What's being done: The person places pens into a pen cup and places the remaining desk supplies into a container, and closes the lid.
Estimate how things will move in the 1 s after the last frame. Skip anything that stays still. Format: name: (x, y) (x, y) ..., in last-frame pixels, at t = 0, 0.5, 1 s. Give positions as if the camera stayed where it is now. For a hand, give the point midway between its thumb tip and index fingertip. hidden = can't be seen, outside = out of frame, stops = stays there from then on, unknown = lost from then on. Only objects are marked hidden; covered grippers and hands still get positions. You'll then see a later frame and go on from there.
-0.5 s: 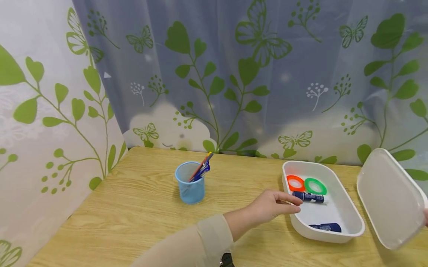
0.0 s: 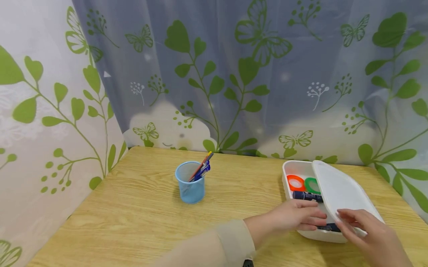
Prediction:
white plastic container lid: (346, 196) (337, 195) hidden
right hand: (330, 213) (365, 203) unknown

